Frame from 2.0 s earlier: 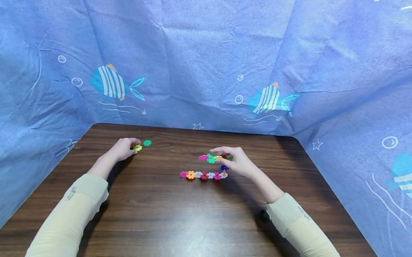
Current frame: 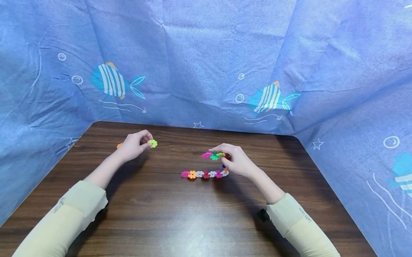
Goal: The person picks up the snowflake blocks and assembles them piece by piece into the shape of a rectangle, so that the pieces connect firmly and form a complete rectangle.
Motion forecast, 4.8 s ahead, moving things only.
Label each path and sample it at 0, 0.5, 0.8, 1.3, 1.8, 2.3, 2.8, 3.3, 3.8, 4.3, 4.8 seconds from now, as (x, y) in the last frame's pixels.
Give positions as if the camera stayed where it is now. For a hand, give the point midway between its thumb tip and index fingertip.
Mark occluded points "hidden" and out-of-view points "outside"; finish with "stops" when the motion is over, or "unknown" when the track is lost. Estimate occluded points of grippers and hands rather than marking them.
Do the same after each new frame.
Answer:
yellow snowflake block: (153, 143) (168, 144) (175, 146) (189, 151) (194, 155) (196, 155) (195, 157) (197, 156) (198, 157) (203, 154) (208, 157)
left hand: (150, 142) (165, 142) (174, 144) (187, 149) (192, 152) (194, 153) (194, 155) (194, 153) (196, 154) (186, 147) (161, 136)
right hand: (215, 155) (211, 157) (211, 157) (208, 158) (206, 160) (206, 159) (206, 159) (207, 158) (207, 158) (212, 155) (217, 157)

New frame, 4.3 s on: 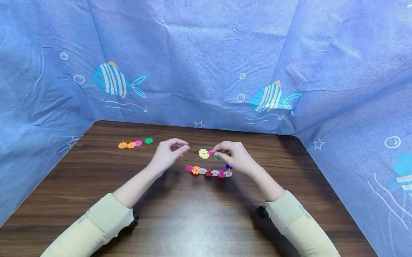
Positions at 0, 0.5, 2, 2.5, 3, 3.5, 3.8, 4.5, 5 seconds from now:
green snowflake block: (149, 141) hidden (149, 142) (149, 145) (155, 141) (161, 140) (167, 138) (186, 146) (197, 152)
left hand: (187, 146) (162, 135) (150, 142) (151, 145) (155, 143) (161, 142) (167, 139) (185, 148) (195, 153)

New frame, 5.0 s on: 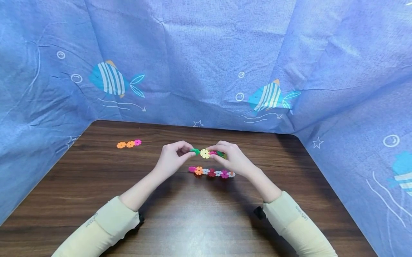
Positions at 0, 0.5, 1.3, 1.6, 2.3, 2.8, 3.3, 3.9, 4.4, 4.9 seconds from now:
multicolored snowflake block chain: (217, 168) (216, 168) (217, 169) (216, 169) (218, 170) (222, 172) (221, 175) (218, 181) stops
yellow snowflake block: (205, 153) (204, 154) (204, 155) (203, 154) (205, 153) (212, 148) (217, 146) (223, 153) stops
green snowflake block: (196, 151) (198, 152) (199, 153) (198, 152) (199, 151) (205, 144) (212, 141) (220, 146) stops
orange snowflake block: (121, 145) (121, 145) (121, 145) (121, 145) (121, 145) (121, 145) (121, 145) (121, 145) (122, 147) (129, 142)
left hand: (194, 153) (197, 153) (197, 153) (196, 153) (195, 151) (166, 136) (137, 134) (124, 143) (122, 147) (127, 141)
right hand: (208, 155) (207, 155) (206, 156) (205, 156) (207, 156) (212, 149) (218, 143) (223, 150) stops

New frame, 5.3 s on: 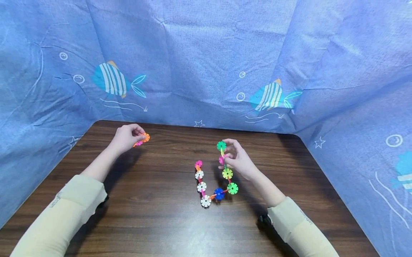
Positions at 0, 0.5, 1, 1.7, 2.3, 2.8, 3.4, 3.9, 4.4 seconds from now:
multicolored snowflake block chain: (215, 179) (209, 176) (209, 175) (208, 175) (205, 178) (205, 179) stops
orange snowflake block: (145, 138) (170, 138) (194, 143) (209, 143) (211, 148) stops
left hand: (142, 136) (168, 137) (191, 142) (205, 145) (209, 148) (211, 149) (208, 148) (183, 139) (147, 135)

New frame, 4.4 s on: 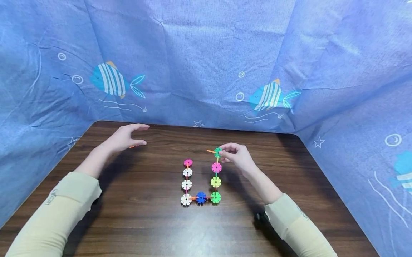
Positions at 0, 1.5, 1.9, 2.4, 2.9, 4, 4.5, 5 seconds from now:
orange snowflake block: (131, 146) (133, 144) (143, 138) (170, 143) (187, 148) (202, 153) stops
left hand: (147, 135) (134, 146) (144, 138) (168, 140) (185, 146) (201, 151) (203, 152) (203, 154)

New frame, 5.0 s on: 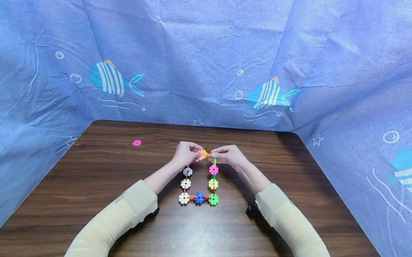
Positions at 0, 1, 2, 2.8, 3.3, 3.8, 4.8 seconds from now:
pink snowflake block: (137, 143) (137, 143) (137, 143) (137, 146) (138, 148) (147, 145) (184, 149)
left hand: (202, 152) (183, 141) (139, 139) (139, 146) (139, 146) (148, 144) (182, 149)

